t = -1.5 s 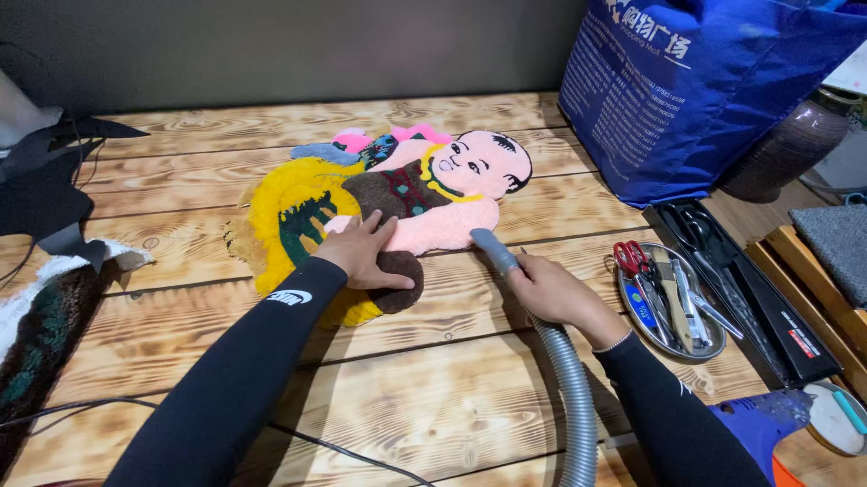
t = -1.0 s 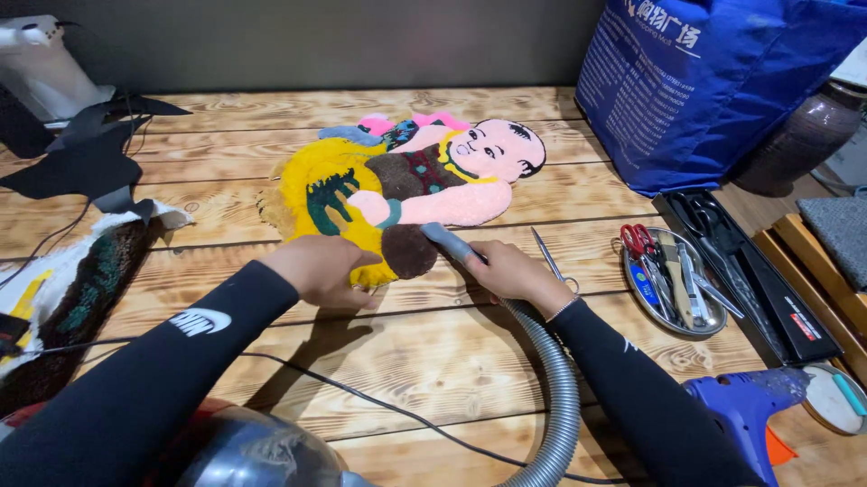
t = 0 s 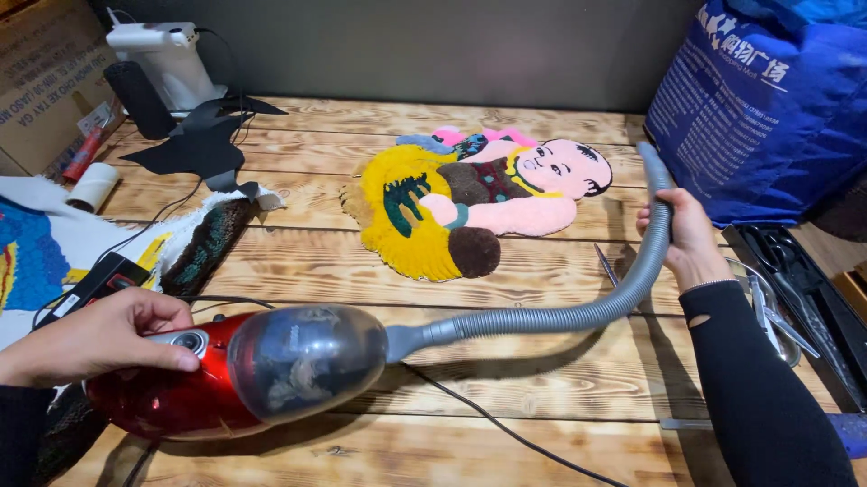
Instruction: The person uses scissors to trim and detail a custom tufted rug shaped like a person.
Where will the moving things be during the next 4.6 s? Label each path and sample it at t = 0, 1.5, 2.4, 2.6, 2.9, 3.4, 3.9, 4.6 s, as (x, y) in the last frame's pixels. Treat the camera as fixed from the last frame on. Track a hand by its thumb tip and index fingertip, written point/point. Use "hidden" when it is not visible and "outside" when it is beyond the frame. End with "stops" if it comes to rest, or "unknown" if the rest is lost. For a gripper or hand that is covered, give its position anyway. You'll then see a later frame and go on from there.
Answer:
red handheld vacuum with gray hose: (233, 373) (179, 291) stops
silver trimming scissors: (608, 269) (542, 255) (520, 218) (504, 210) (485, 199) (488, 210) (502, 229) (508, 273)
person-shaped tufted rug: (474, 193) (474, 193) (474, 193) (474, 193) (474, 193) (433, 182) (426, 200) (397, 232)
left hand: (197, 357)/(166, 351) (445, 277)/(456, 243) (466, 278)/(473, 256) (462, 272)/(471, 270) (470, 282)/(466, 268) (451, 266)/(466, 242) (435, 283)/(440, 258) (426, 300)/(427, 286)
right hand: (655, 192)/(646, 199) (549, 272)/(563, 270) (508, 231)/(508, 239) (503, 225)/(500, 240) (498, 213)/(506, 219) (501, 224)/(512, 233) (515, 246)/(530, 256) (520, 295)/(531, 311)

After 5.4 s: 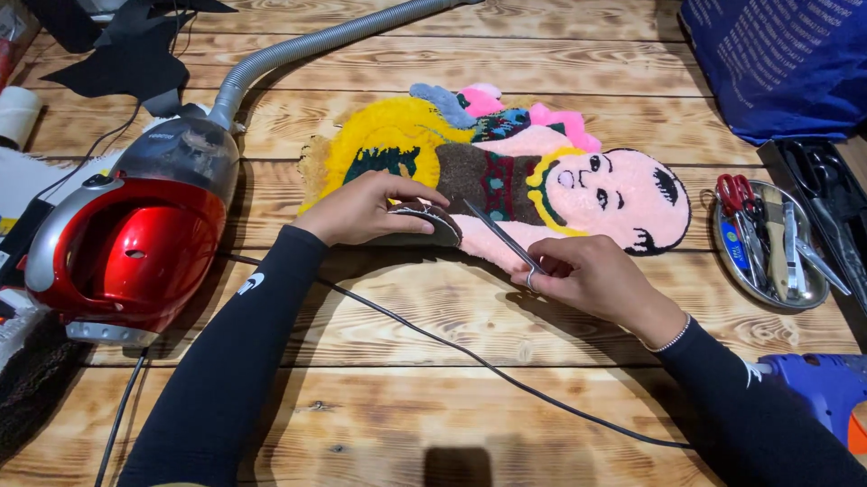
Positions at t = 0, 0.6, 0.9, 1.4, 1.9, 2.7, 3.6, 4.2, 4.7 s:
silver trimming scissors: (512, 243) (508, 270) (497, 281) (497, 286) (505, 286) (488, 271) (481, 287) (493, 291) (513, 275)
left hand: (429, 231)/(444, 204) (436, 261)/(454, 251) (430, 277)/(449, 256) (428, 271)/(448, 250) (436, 260)/(452, 239) (438, 239)/(453, 223) (439, 247)/(456, 227) (441, 249)/(462, 221) (444, 250)/(462, 239)
right hand: (520, 280)/(531, 264) (548, 299)/(542, 272) (534, 305)/(531, 281) (528, 314)/(534, 292) (531, 322)/(533, 296) (512, 309)/(526, 292) (495, 339)/(529, 331) (512, 344)/(544, 332) (538, 321)/(540, 292)

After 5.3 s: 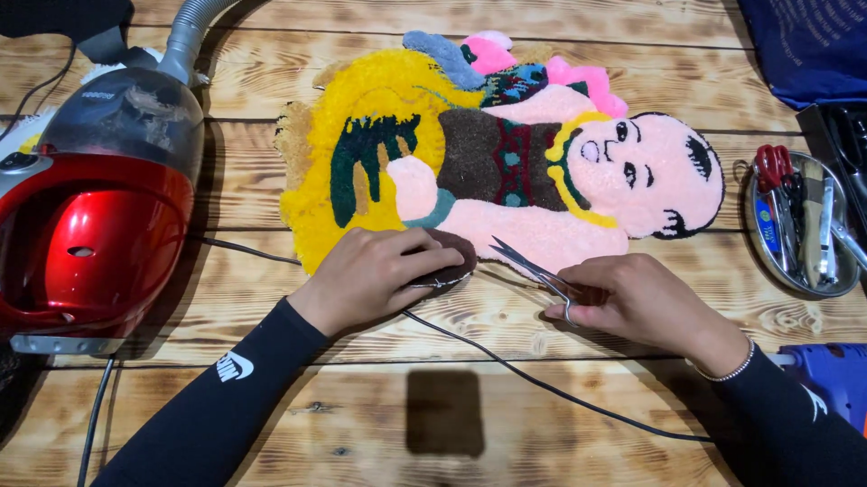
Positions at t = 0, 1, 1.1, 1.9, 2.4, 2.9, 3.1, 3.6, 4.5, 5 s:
silver trimming scissors: (536, 272) (539, 266) (541, 266) (532, 268) (500, 238) (492, 252) (491, 251) (491, 252) (485, 249) (485, 247)
left hand: (432, 293)/(456, 259) (437, 321)/(449, 283) (440, 320)/(448, 284) (447, 286)/(458, 263) (444, 255)/(447, 228) (440, 251)/(433, 235) (439, 252)/(433, 235) (440, 253)/(439, 238) (430, 252)/(434, 232) (431, 252)/(433, 236)
right hand: (554, 315)/(562, 290) (564, 316)/(560, 289) (563, 318)/(555, 290) (556, 315)/(558, 281) (557, 258)/(550, 232) (549, 272)/(539, 250) (547, 272)/(535, 250) (545, 272)/(535, 252) (543, 268)/(531, 255) (547, 269)/(539, 254)

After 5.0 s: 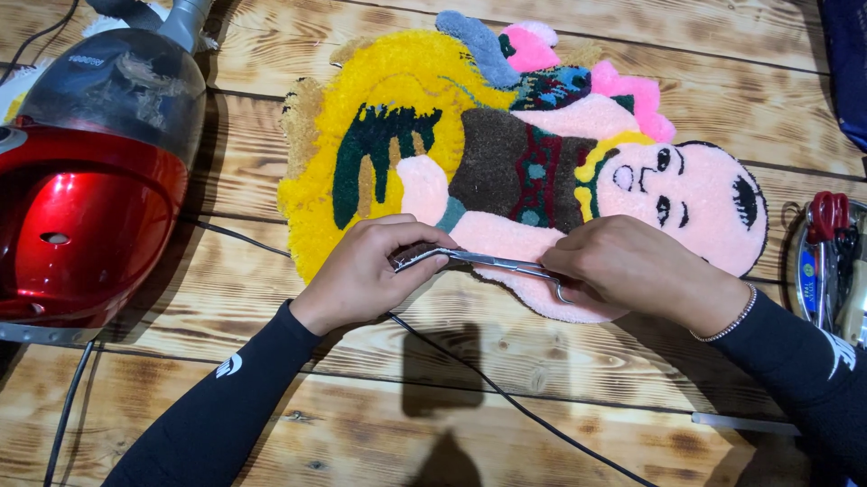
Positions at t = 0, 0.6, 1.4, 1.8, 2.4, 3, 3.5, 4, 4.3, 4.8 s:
silver trimming scissors: (504, 262) (504, 270) (516, 304) (516, 304) (521, 303) (531, 287) (520, 284) (504, 278) (500, 272) (502, 268)
person-shaped tufted rug: (509, 168) (509, 171) (506, 183) (505, 184) (503, 182) (504, 182) (503, 184) stops
left hand: (446, 265)/(450, 247) (447, 268)/(448, 251) (440, 327)/(458, 293) (441, 329)/(457, 294) (426, 328)/(461, 291) (436, 310)/(464, 281) (448, 296)/(460, 279) (441, 298)/(450, 273) (442, 290)/(445, 267) (440, 288)/(442, 266)
right hand: (569, 296)/(563, 279) (562, 302)/(565, 284) (582, 321)/(574, 302) (578, 324)/(564, 302) (585, 324)/(565, 294) (601, 304)/(571, 271) (587, 291)/(562, 269) (568, 291)/(550, 265) (558, 285)/(549, 261) (559, 280)/(546, 254)

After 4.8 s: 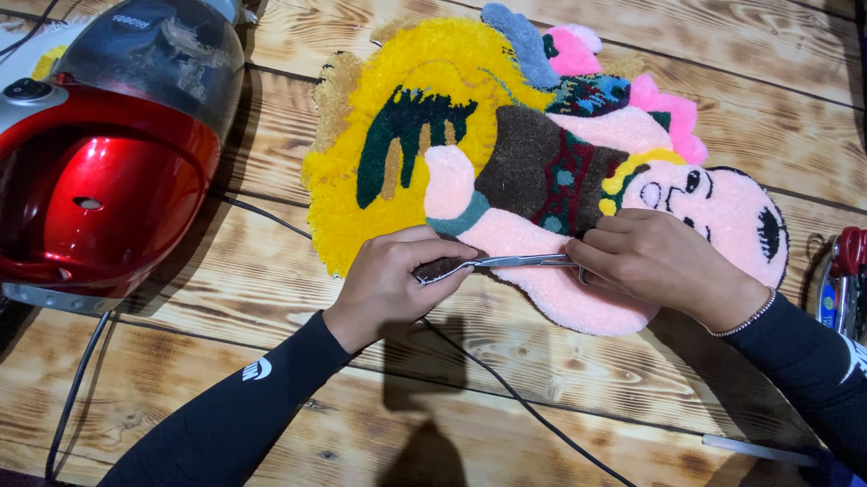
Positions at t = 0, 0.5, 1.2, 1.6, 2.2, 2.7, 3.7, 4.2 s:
right hand: (583, 277)/(572, 250) (586, 274)/(567, 250) (585, 273)/(577, 260) (581, 277)/(578, 264) (590, 284)/(574, 263) stops

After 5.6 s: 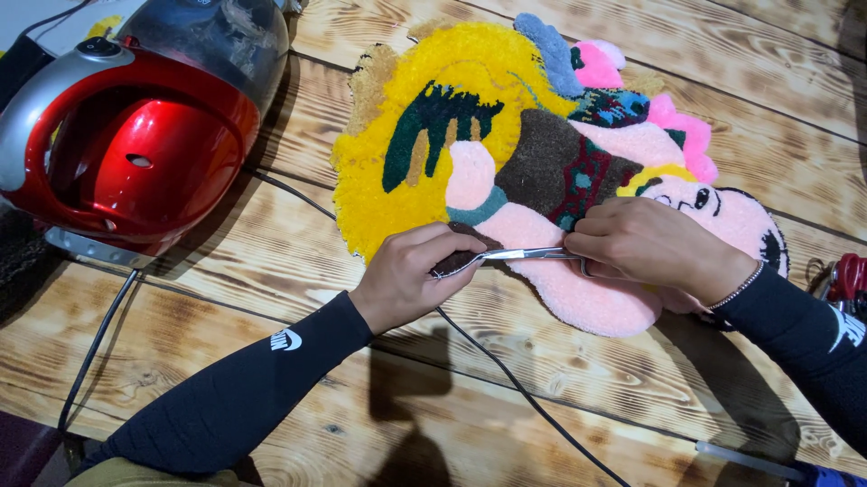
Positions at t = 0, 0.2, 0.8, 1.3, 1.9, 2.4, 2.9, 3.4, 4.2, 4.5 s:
right hand: (590, 272)/(574, 250) (588, 272)/(569, 250) (589, 270)/(573, 247) (588, 270)/(578, 252) (588, 276)/(582, 257) (588, 285)/(575, 262) (582, 286)/(564, 261) (587, 284)/(574, 264) (586, 283)/(571, 263) (577, 289)/(564, 264)

